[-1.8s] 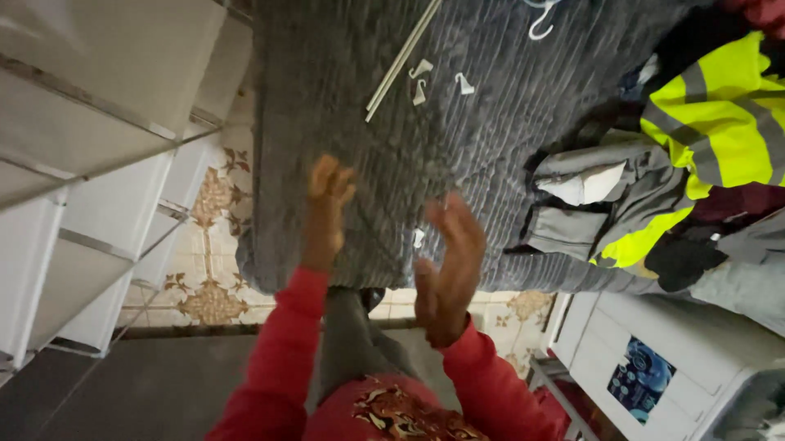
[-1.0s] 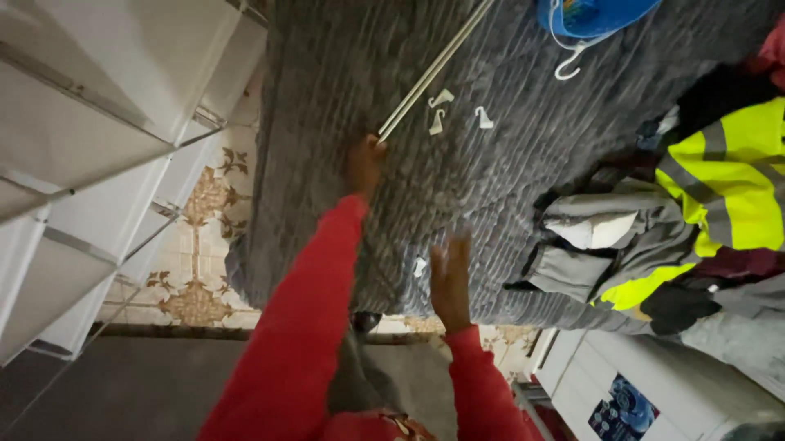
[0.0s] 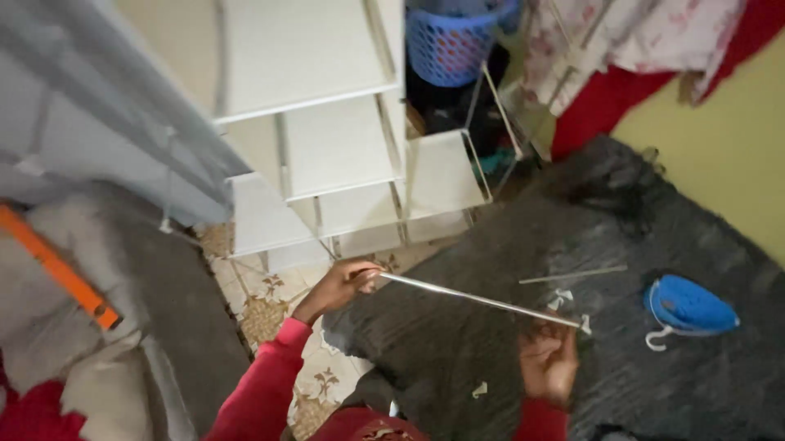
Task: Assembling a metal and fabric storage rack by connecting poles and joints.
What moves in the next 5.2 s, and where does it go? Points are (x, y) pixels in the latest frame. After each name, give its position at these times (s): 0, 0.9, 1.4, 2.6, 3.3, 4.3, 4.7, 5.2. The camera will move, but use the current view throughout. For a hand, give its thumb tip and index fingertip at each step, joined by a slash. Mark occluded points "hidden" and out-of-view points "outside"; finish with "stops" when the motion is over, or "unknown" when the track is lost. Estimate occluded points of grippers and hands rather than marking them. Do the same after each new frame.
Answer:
silver metal pole: (476, 298) (259, 279) (282, 316) (347, 229) (357, 171) (413, 63) stops
metal and white fabric storage rack: (331, 141) (331, 141) (331, 141) (331, 141) (331, 141) (353, 93) (330, 97) (308, 109)
left hand: (377, 276)/(385, 274) (243, 296)/(246, 269) (54, 313)/outside (197, 245)/(200, 215) (183, 169)/(194, 161) (243, 77)/(234, 87) (236, 83)/(228, 95) (224, 115)/(215, 125)
right hand: (574, 325)/(554, 313) (279, 287)/(269, 285) (289, 306)/(324, 271) (369, 224)/(363, 217) (377, 167)/(371, 162) (412, 60)/(414, 61) (415, 62)/(419, 62) (410, 72)/(422, 59)

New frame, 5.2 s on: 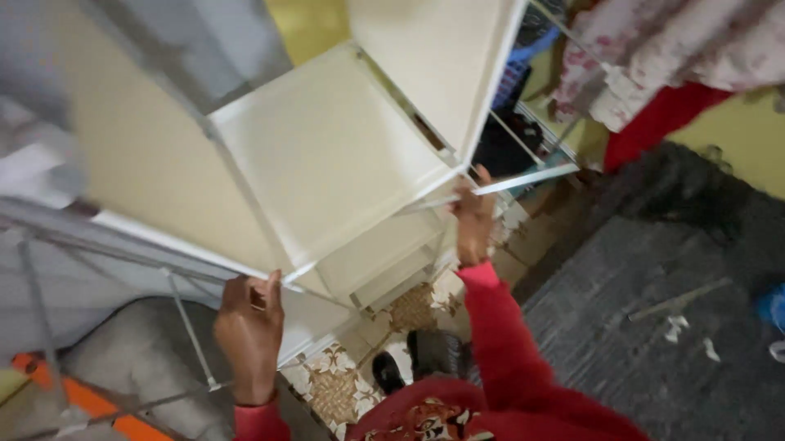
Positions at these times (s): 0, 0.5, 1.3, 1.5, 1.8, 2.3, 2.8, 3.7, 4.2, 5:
silver metal pole: (485, 190) (427, 208) (300, 214) (296, 208) (280, 198) (282, 124) (195, 45) outside (226, 1) outside
metal and white fabric storage rack: (337, 214) (292, 184) stops
left hand: (273, 277)/(263, 290) (282, 294)/(256, 265) (149, 291)/(158, 272) (145, 279)/(157, 262) (136, 268)/(150, 250) (62, 218)/(79, 202) outside outside outside outside
right hand: (476, 189)/(480, 168) (425, 197)/(414, 192) (272, 202)/(263, 201) (256, 202)/(237, 211) (256, 196)/(260, 207) (221, 128)/(202, 84) (249, 20)/outside outside outside outside

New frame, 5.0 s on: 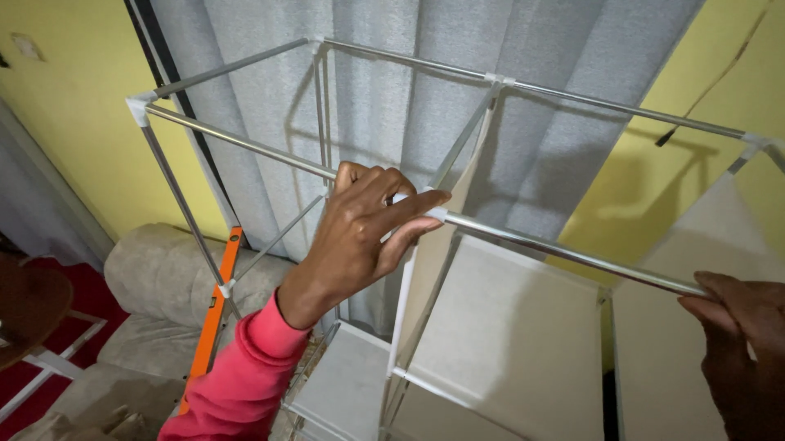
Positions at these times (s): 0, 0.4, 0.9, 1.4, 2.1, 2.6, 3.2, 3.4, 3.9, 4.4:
silver metal pole: (586, 258) (587, 260) (601, 266) (648, 308) (573, 279) (573, 279) (592, 264) (615, 256) (642, 274) (694, 283)
left hand: (441, 229)/(445, 195) (448, 229)/(448, 204) (470, 239)/(470, 210) (447, 280)/(452, 228) outside/(431, 390) (497, 401)/(516, 351) outside outside outside outside
right hand: (686, 295)/(702, 286) (694, 295)/(704, 301) (710, 306)/(711, 301) (729, 338)/(775, 335) outside outside outside outside outside outside

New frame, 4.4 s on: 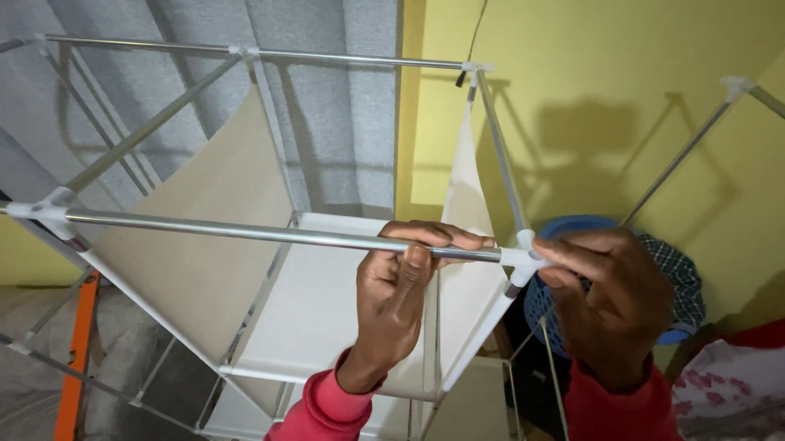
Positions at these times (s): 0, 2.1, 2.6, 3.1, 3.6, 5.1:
silver metal pole: (288, 235) (181, 255) (181, 255) (181, 255) (181, 255) hidden
metal and white fabric storage rack: (325, 325) (355, 350) (326, 359) (324, 343) (318, 343) outside
left hand: (420, 248)/(444, 241) (171, 279)/(159, 287) (108, 317)/(107, 334) (145, 306)/(140, 317) (138, 339)/(91, 344) outside
right hand: (540, 256)/(549, 244) (490, 395)/(521, 373) (443, 317)/(469, 299) (440, 288)/(467, 270) (429, 308)/(462, 294) outside

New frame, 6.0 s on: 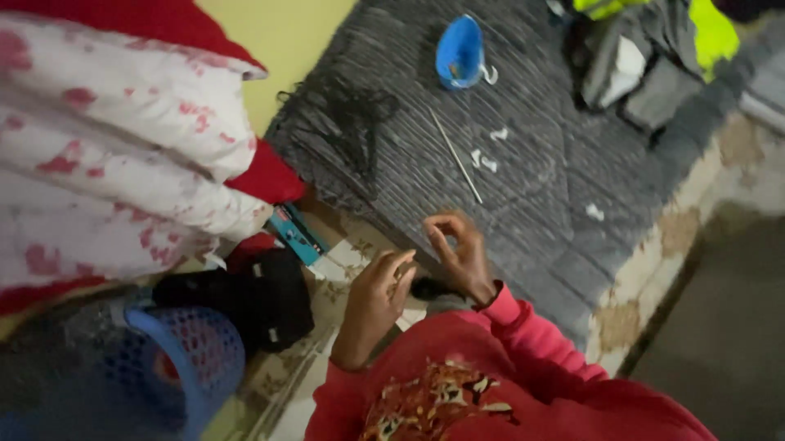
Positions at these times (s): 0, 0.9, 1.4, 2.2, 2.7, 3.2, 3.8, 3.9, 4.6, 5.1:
silver metal pole: (455, 156) (455, 156) (455, 156) (503, 139) (559, 186) (634, 309) (607, 440) outside outside outside
left hand: (412, 270)/(412, 248) (501, 254)/(511, 245) (524, 178)/(523, 183) (528, 163)/(526, 166) (532, 194)/(529, 203) (559, 199)/(556, 193) (591, 305)/(579, 313) (592, 321)/(572, 330) outside outside
right hand: (432, 226)/(430, 219) (530, 278)/(530, 275) (518, 207)/(519, 202) (516, 199)/(513, 198) (564, 254)/(559, 254) (603, 401)/(591, 388) outside outside outside outside

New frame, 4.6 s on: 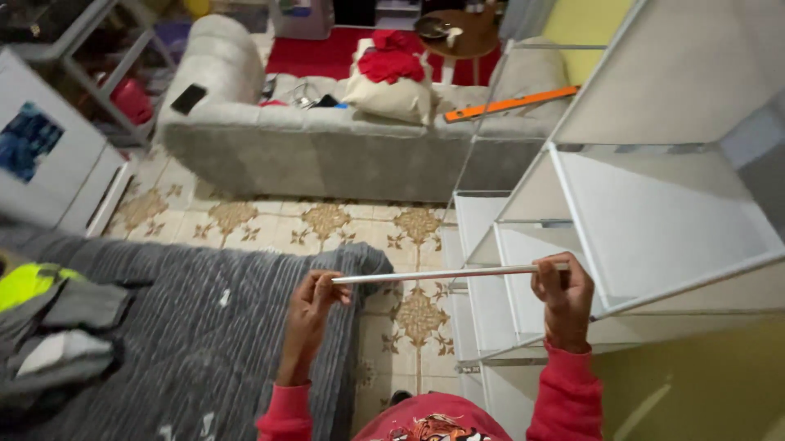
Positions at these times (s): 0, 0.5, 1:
silver metal pole: (448, 273) (488, 276) (535, 324)
left hand: (325, 279)/(341, 279) (393, 231)/(399, 241) (472, 210)/(472, 233)
right hand: (544, 261)/(541, 272) (590, 296)/(585, 312) (609, 390)/(616, 394)

